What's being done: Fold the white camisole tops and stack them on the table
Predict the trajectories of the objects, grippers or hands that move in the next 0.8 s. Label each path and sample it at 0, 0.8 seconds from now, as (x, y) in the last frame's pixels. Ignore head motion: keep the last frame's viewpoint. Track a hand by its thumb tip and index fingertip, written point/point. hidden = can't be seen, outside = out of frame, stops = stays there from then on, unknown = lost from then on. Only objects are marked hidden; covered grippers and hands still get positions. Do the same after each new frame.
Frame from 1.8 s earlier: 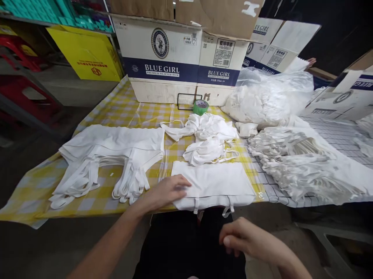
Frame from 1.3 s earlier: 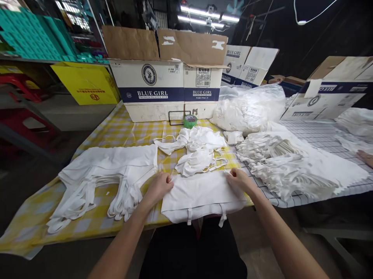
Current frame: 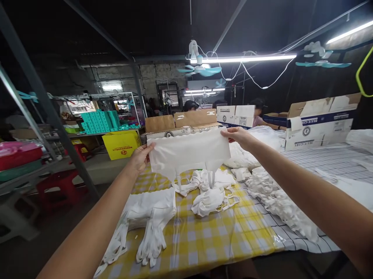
white camisole top: (189, 153) (141, 206)
left hand: (156, 144)/(156, 144) (113, 196)/(113, 200)
right hand: (220, 131)/(222, 136) (167, 186)/(172, 189)

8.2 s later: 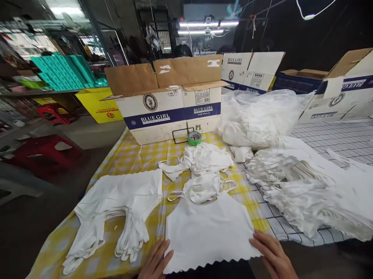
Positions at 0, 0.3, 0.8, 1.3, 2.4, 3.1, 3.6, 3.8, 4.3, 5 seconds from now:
white camisole top: (209, 231) (209, 231) (198, 254) (84, 232) (126, 193) (116, 195) stops
white camisole top: (174, 170) (174, 170) (174, 170) (174, 170) (174, 170) (170, 172) (174, 195) (176, 205) (190, 213) (187, 210)
right hand: (263, 252)/(251, 239) (264, 251)/(253, 238) (260, 240)/(249, 232) (143, 209)/(150, 216) (159, 172)/(160, 174) (184, 168)/(179, 169) (160, 181)/(166, 184) (172, 180)/(176, 188) (212, 180)/(209, 177) (212, 233)/(211, 239)

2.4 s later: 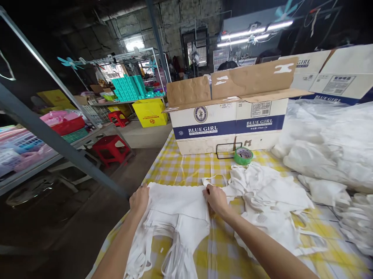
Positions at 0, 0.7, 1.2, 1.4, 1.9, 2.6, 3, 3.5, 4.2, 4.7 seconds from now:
white camisole top: (175, 208) (168, 214) stops
white camisole top: (231, 191) (222, 195) (258, 250) outside (268, 276) (263, 269) outside outside outside outside
left hand: (148, 188)/(147, 188) (194, 221)/(193, 200) (237, 225)/(228, 204) (243, 244)/(239, 238) outside/(229, 270) (212, 227)/(214, 226) (245, 275)/(239, 263) (239, 263)/(247, 258) outside outside
right hand: (206, 190)/(207, 192) (241, 194)/(234, 193) (239, 221)/(242, 225) (266, 232)/(264, 240) (298, 229)/(290, 221) outside outside outside outside outside

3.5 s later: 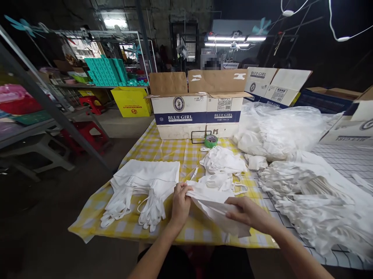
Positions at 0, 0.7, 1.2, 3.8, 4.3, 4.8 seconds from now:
white camisole top: (214, 208) (217, 204) (211, 214) outside (331, 224) (275, 231)
left hand: (189, 195)/(194, 191) (189, 189)/(190, 202) (202, 188)/(209, 194) outside (226, 194)/(208, 192) (260, 207)/(256, 242)
right hand: (228, 214)/(228, 215) (249, 182)/(249, 191) (230, 196)/(225, 211) unknown

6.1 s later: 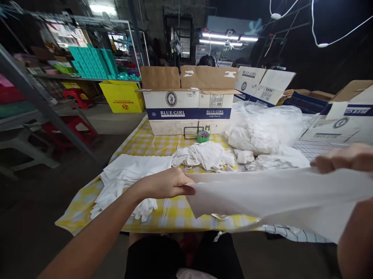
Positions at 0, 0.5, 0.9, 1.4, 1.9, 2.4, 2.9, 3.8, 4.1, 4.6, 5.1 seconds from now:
white camisole top: (271, 198) (231, 167) (220, 149) (217, 177) (215, 203) (204, 189) (207, 187) stops
left hand: (197, 195)/(190, 201) (171, 138)/(170, 144) (168, 120)/(166, 124) unknown

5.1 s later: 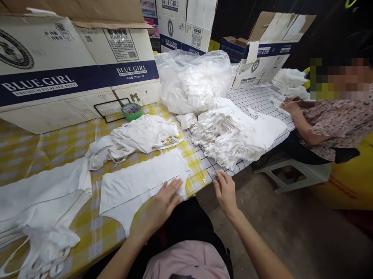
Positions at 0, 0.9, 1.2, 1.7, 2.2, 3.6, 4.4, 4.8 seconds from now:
white camisole top: (143, 184) (142, 187) (141, 187) (136, 192) (121, 198) (117, 194) (133, 188) (134, 188)
left hand: (178, 196)/(183, 182) (170, 197)/(174, 182) (183, 211)/(190, 196) (177, 213)/(182, 188) (177, 211)/(182, 187) (169, 200)/(173, 197) (164, 185)/(166, 183) (162, 179)/(164, 180)
right hand: (217, 182)/(215, 173) (204, 212)/(202, 214) (205, 210)/(199, 206) (190, 207)/(189, 208) (230, 216)/(225, 217) (172, 195)/(177, 205) (169, 179)/(168, 182) (169, 175)/(168, 178)

